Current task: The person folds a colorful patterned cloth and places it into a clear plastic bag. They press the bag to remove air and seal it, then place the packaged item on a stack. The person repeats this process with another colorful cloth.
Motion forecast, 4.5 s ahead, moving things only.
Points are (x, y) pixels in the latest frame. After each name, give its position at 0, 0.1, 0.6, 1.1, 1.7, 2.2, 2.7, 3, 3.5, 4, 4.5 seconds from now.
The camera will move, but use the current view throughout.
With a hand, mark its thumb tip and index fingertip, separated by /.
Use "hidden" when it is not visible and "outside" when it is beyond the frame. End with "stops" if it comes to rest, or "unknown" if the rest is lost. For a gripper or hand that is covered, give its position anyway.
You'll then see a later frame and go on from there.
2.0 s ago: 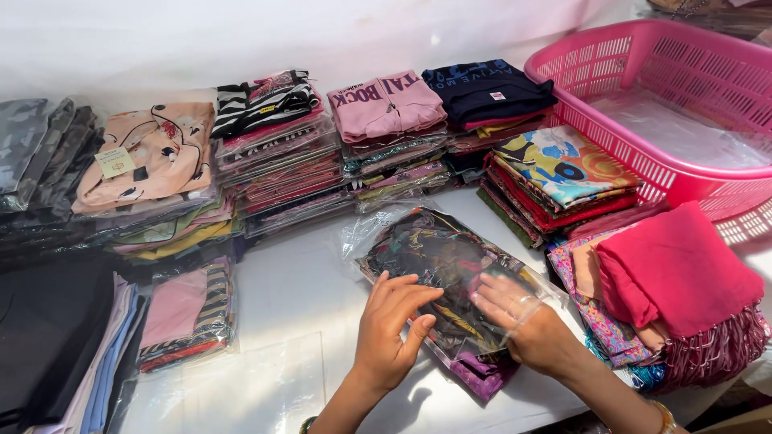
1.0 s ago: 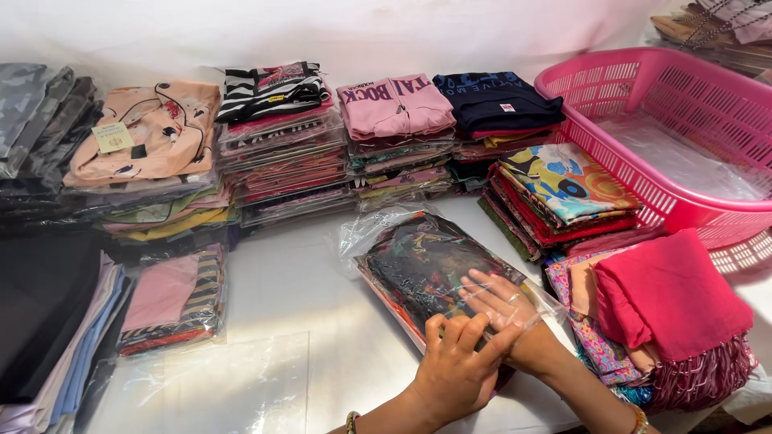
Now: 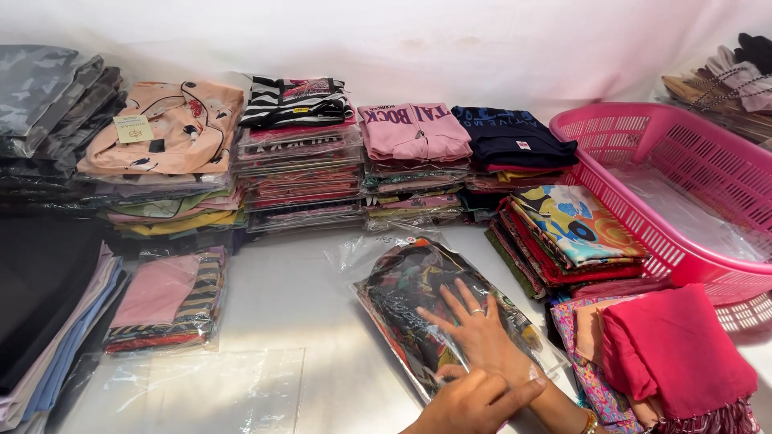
dark floral clothes in clear plastic bag: (442, 316) (439, 315) (449, 321) (438, 326) (425, 289) (440, 275) (427, 273) (424, 270) (423, 295) (408, 295) (427, 298)
left hand: (506, 406)/(539, 379) (508, 408)/(542, 386) outside/(526, 414) outside outside (468, 336)/(485, 306) (456, 387)/(473, 356) (445, 349)/(451, 345) (432, 373)/(437, 367) (425, 405)/(424, 401) (489, 383)/(530, 364)
right hand: (434, 379)/(418, 308) (432, 383)/(420, 311) (472, 388)/(451, 348) (492, 400)/(457, 373) (457, 348)/(424, 324) (451, 331)/(428, 309) (442, 312)/(413, 289) (450, 321)/(407, 291) (450, 353)/(412, 318) (414, 338)/(394, 308) (432, 370)/(423, 330)

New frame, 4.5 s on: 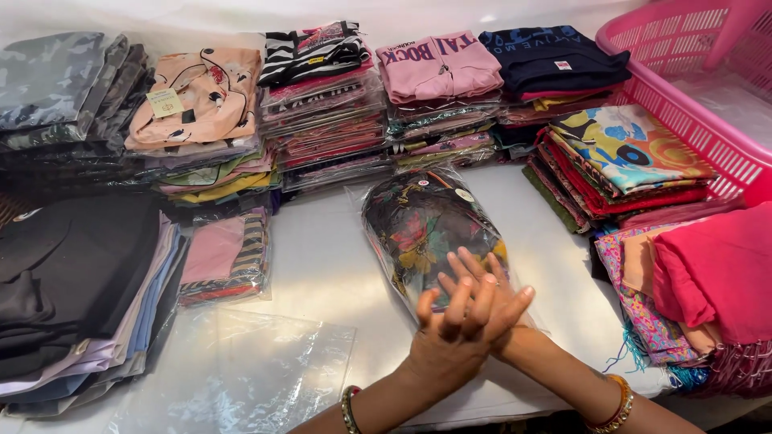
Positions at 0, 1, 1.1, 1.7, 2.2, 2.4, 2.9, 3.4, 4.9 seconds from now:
left hand: (495, 320)/(536, 300) (494, 325)/(495, 320) (493, 326)/(494, 322) (496, 329)/(496, 320) (499, 329)/(498, 323) (498, 333)/(499, 327) (500, 334)/(503, 327) (505, 335)/(506, 333) (518, 341)/(513, 336)
right hand: (452, 313)/(440, 276) (440, 266)/(447, 224) (449, 272)/(456, 238) (444, 298)/(440, 261) (404, 246)/(407, 212) (435, 276)/(433, 244) (432, 264)/(435, 232) (409, 256)/(392, 227) (392, 262)/(388, 222)

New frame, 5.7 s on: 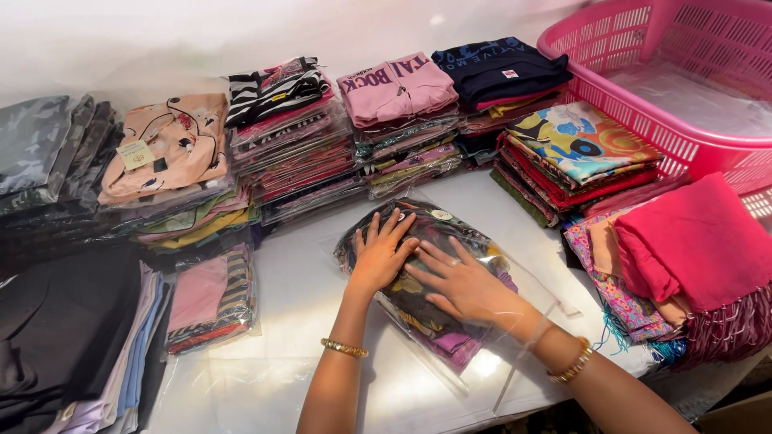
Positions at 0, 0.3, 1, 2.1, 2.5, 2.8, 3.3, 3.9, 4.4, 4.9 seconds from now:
dark floral clothes in clear plastic bag: (429, 277) (428, 277) (429, 281) (418, 279) (413, 276) (416, 276) (420, 276) (415, 274) (417, 277) (415, 250)
left hand: (416, 242)/(414, 218) (431, 249)/(416, 212) (447, 252)/(436, 206) (441, 395)/(476, 366) (406, 380)/(417, 364) (412, 396)/(404, 384) outside (334, 355)/(338, 338) (388, 372)/(390, 374) (358, 313)/(353, 312)
right hand: (429, 303)/(412, 275) (501, 325)/(478, 284) (597, 341)/(573, 315) (551, 281)/(511, 256) (539, 315)/(514, 308) (530, 329)/(522, 321) (508, 288)/(518, 306) (557, 270)/(539, 294) (516, 319)/(510, 319) (511, 261)/(506, 260)

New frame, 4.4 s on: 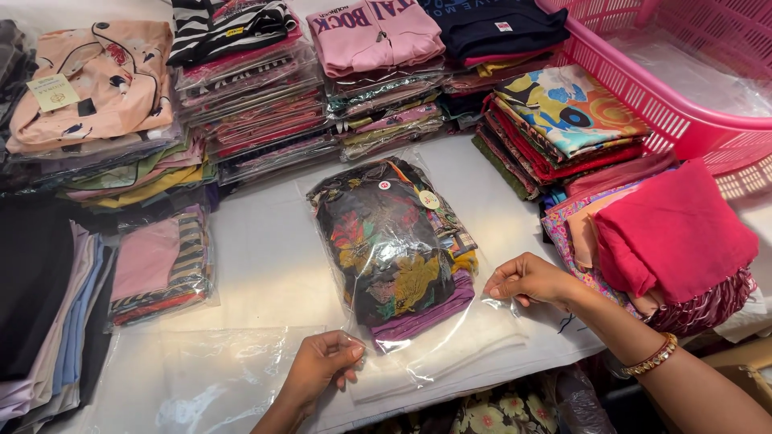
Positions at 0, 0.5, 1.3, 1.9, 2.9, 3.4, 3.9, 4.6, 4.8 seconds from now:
dark floral clothes in clear plastic bag: (393, 250) (393, 224) (383, 252) (360, 269) (28, 294) outside outside (18, 318) (28, 331)
bagged pink and striped cloths: (159, 266) (159, 266) (159, 266) (159, 266) hidden hidden hidden (237, 254) (278, 249)
left hand: (360, 349)/(362, 351) (328, 293)/(323, 291) (415, 410)/(407, 374) (350, 324)/(359, 323) (111, 330)/(121, 310) (89, 343)/(110, 329) (64, 377)/(75, 358) (92, 360)/(99, 344) (102, 355)/(105, 341)
right hand: (493, 295)/(487, 295) (494, 237)/(489, 236) (463, 329)/(457, 295) (404, 288)/(404, 242) (165, 191)/(203, 130) (201, 197)/(221, 182) (208, 230)/(203, 230) (259, 227)/(259, 219) (318, 215)/(319, 208)

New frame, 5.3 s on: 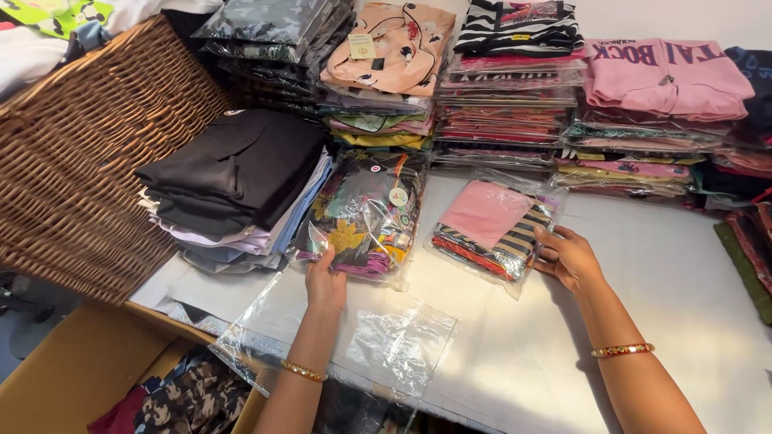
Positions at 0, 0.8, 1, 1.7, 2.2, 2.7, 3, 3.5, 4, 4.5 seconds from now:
dark floral clothes in clear plastic bag: (365, 215) (381, 231) stops
bagged pink and striped cloths: (495, 229) (492, 225) (495, 216) (356, 211) (366, 206) (355, 219) (357, 224) (349, 226) (349, 228) (349, 222)
left hand: (330, 248)/(326, 240) (342, 281)/(316, 274) (413, 284)/(419, 277) (321, 238)/(293, 225) (313, 210)/(289, 165) (384, 199)/(375, 171) (387, 208)/(379, 177) (388, 211)/(382, 178) (385, 212)/(377, 184) (403, 218)/(395, 185)
right hand: (537, 229)/(548, 229) (520, 235)/(529, 220) (525, 224)/(532, 205) (370, 230)/(389, 206) (412, 198)/(433, 174) (376, 254)/(398, 222) (386, 253)/(405, 210) (374, 286)/(365, 224) (376, 272)/(373, 216) (557, 311)/(562, 262)

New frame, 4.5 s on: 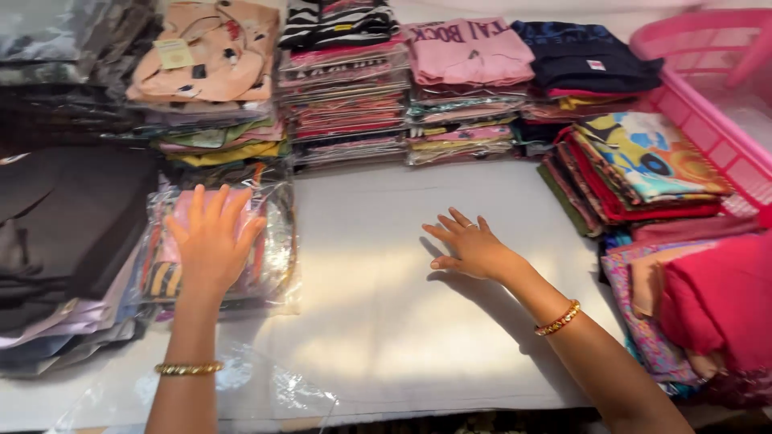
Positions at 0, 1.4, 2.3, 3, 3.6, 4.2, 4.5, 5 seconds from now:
bagged pink and striped cloths: (205, 245) (234, 220) stops
bunch of folded cloths with yellow and blue patterned top: (645, 164) (663, 150) (659, 147) (662, 149) (639, 132) (651, 122) (612, 117) (479, 213)
left hand: (264, 224)/(246, 191) (482, 262)/(476, 228) (478, 261)/(474, 227) (476, 259)/(472, 226) (482, 253)/(476, 226) (613, 147)/(640, 158) (571, 137)/(630, 141) (411, 206)/(436, 205)
right hand: (431, 268)/(425, 224) (657, 202)/(639, 145) (635, 199)/(640, 163) (642, 211)/(642, 161) (663, 179)/(674, 149) (693, 169)/(698, 130) (634, 167)/(644, 135) (463, 270)/(449, 231)

